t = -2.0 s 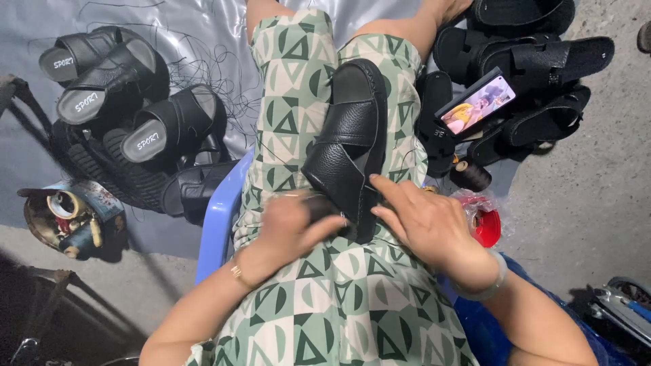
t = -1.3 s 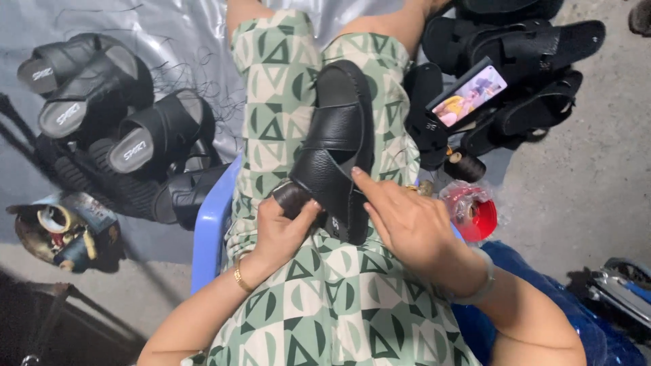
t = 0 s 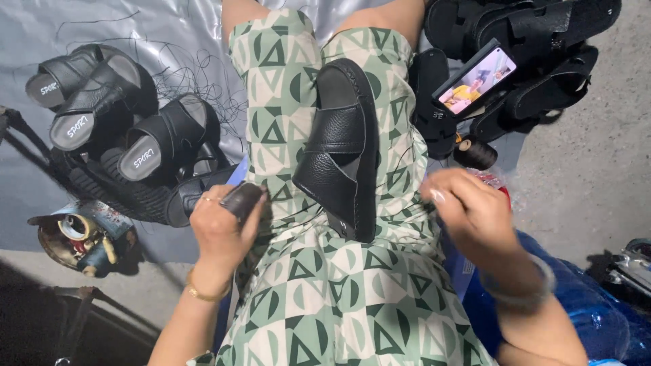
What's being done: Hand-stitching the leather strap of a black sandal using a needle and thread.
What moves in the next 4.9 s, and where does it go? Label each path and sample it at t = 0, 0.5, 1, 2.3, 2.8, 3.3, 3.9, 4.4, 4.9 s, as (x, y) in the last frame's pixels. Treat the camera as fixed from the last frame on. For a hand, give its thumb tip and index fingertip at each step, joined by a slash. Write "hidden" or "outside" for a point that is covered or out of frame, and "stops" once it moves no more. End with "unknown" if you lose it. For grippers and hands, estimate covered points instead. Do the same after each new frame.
wooden-handled stitching awl: (416, 193) (410, 198) (405, 203) (551, 167) (421, 217) (425, 195) (406, 201) (407, 204) (377, 200)
black stitching thread: (297, 217) (286, 210) (273, 175) (416, 187) (382, 192) (384, 193) (271, 178) (271, 178) hidden
left hand: (268, 196)/(255, 194) (183, 180)/(190, 172) (193, 166)/(204, 150) (178, 162)/(194, 151) (189, 117)/(206, 109) (127, 28)/(141, 31) (337, 222)/(328, 223) (338, 211)/(332, 212) (336, 213)/(334, 206)
right hand: (432, 197)/(420, 202) (444, 175)/(438, 183) (387, 195)/(380, 184) (532, 172)/(529, 167) (403, 212)/(392, 197) (403, 189)/(415, 197) (391, 212)/(370, 187) (405, 209)/(370, 188) (380, 207)/(362, 194)

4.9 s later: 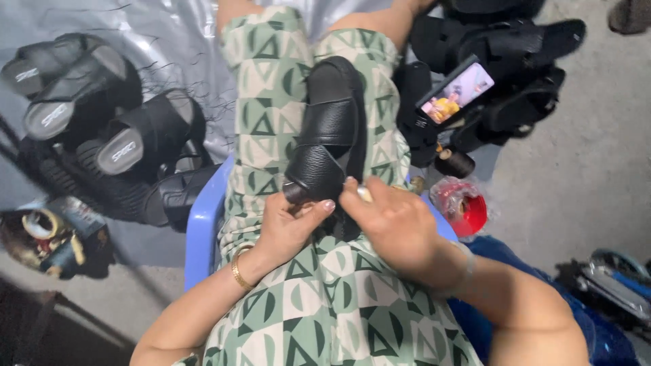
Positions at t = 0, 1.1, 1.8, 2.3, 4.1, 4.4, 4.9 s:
wooden-handled stitching awl: (363, 192) hidden hidden hidden hidden (415, 182) (459, 168)
left hand: (322, 207)/(320, 200) (309, 199)/(287, 163) (302, 256)/(299, 232) (315, 199)/(295, 161) (181, 144)/(195, 159) (155, 106)/(170, 116) (190, 127)/(175, 110)
right hand: (365, 200)/(349, 186) (345, 194)/(343, 183) stops

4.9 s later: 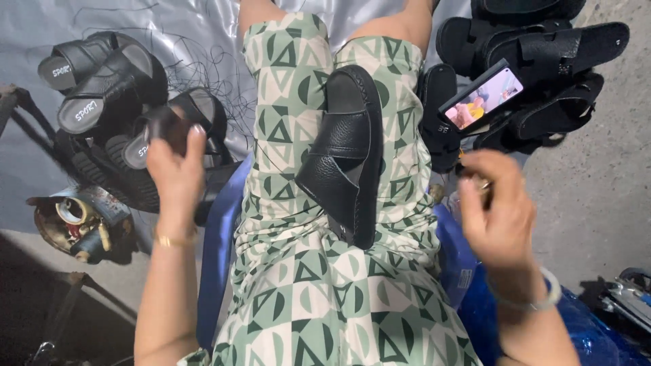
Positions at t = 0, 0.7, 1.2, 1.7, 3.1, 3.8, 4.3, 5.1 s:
wooden-handled stitching awl: (480, 185) (413, 205) (410, 206) (408, 206) (392, 202) (411, 204) (424, 205) (476, 206)
black stitching thread: hidden (276, 171) (276, 171) (276, 171) hidden hidden (370, 193) (399, 199)
left hand: (208, 130)/(194, 114) (351, 215)/(334, 233) (353, 215)/(314, 227) (352, 216)/(312, 227) (287, 188)/(279, 170) (336, 199)/(330, 213) (325, 211)/(321, 209) (289, 201)/(280, 199)
right hand: (454, 186)/(459, 164) (397, 212)/(370, 190) (417, 208)/(370, 185) (426, 213)/(368, 187) (374, 211)/(358, 183) (375, 211)/(358, 186) (416, 219)/(385, 186) (452, 208)/(455, 200)

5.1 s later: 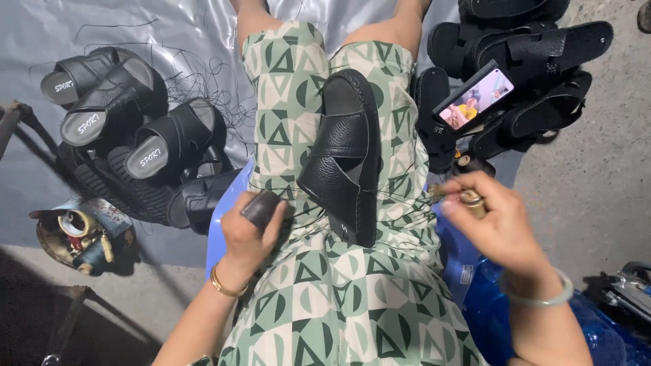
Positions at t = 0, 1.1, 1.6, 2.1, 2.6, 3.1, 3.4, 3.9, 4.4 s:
wooden-handled stitching awl: (471, 200) (471, 220) (435, 219) (418, 198) (408, 203) (408, 205) hidden hidden hidden
black stitching thread: (397, 197) (400, 202) (383, 199) (379, 200) hidden hidden hidden hidden hidden
left hand: (290, 202)/(282, 200) (199, 169)/(212, 179) (192, 137)/(201, 136) (173, 60)/(182, 71) (336, 227)/(334, 218) (341, 207)/(344, 196) (338, 212)/(343, 203) (290, 200)/(281, 198) (308, 212)/(291, 186)
right hand: (448, 203)/(450, 195) (459, 209)/(464, 182) (407, 212)/(404, 194) (394, 195)/(404, 203) (391, 213)/(369, 190) (406, 218)/(371, 185) (381, 210)/(357, 174) (365, 210)/(357, 180) (371, 202)/(363, 190)

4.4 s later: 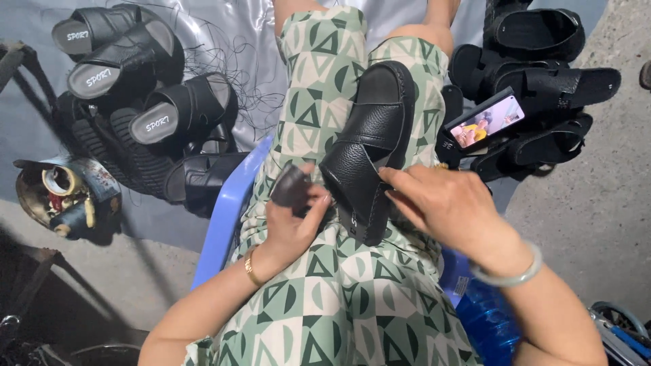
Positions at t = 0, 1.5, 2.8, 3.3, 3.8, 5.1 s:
wooden-handled stitching awl: hidden hidden hidden (438, 185) (432, 191) (417, 181)
black stitching thread: hidden (324, 188) hidden (302, 150) (302, 150) hidden
left hand: (325, 197)/(313, 168) (308, 169)/(300, 173) (250, 135)/(249, 132) (375, 192)/(366, 202) (375, 193)/(361, 205) (338, 203)/(329, 221)
right hand: (393, 194)/(387, 181) (405, 220)/(407, 193) (476, 180)/(474, 153) (447, 179)/(399, 167) (465, 195)/(402, 163) (409, 188)/(393, 157)

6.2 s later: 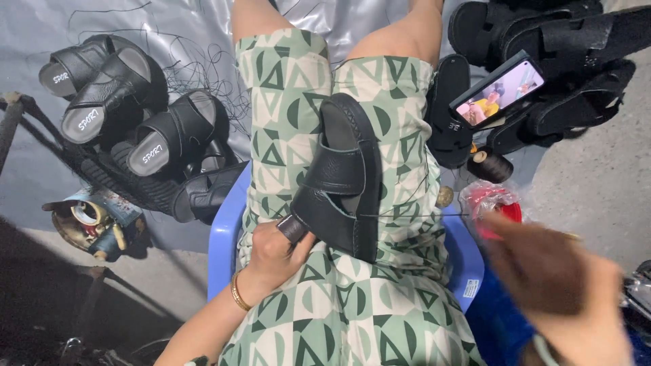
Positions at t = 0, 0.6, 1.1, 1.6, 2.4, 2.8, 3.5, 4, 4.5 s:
black leather cross-strap sandal: (341, 176) (341, 188) (341, 188) (341, 188) (341, 188) (339, 205) (393, 166) (371, 242) (350, 204)
wooden-handled stitching awl: hidden (445, 231) (566, 220) (412, 237) (440, 263) (464, 260) (573, 246) (423, 237) (391, 167)
black stitching thread: (412, 215) (391, 226) (420, 213) (377, 213) hidden hidden hidden hidden hidden
left hand: (314, 229)/(289, 248) (200, 205)/(221, 221) (176, 191)/(188, 191) (156, 113)/(173, 112) (119, 132)/(99, 156) (106, 192)/(99, 214) (369, 223)/(371, 238) (309, 351)/(307, 339) (94, 257)/(100, 253)
right hand: (491, 250)/(477, 223) (405, 248)/(414, 229) (536, 204)/(543, 208) (393, 233)/(388, 225) (384, 263)/(389, 254) (335, 167)/(340, 117) (488, 239)/(501, 190) (397, 245)/(402, 212) (368, 173)/(362, 150)

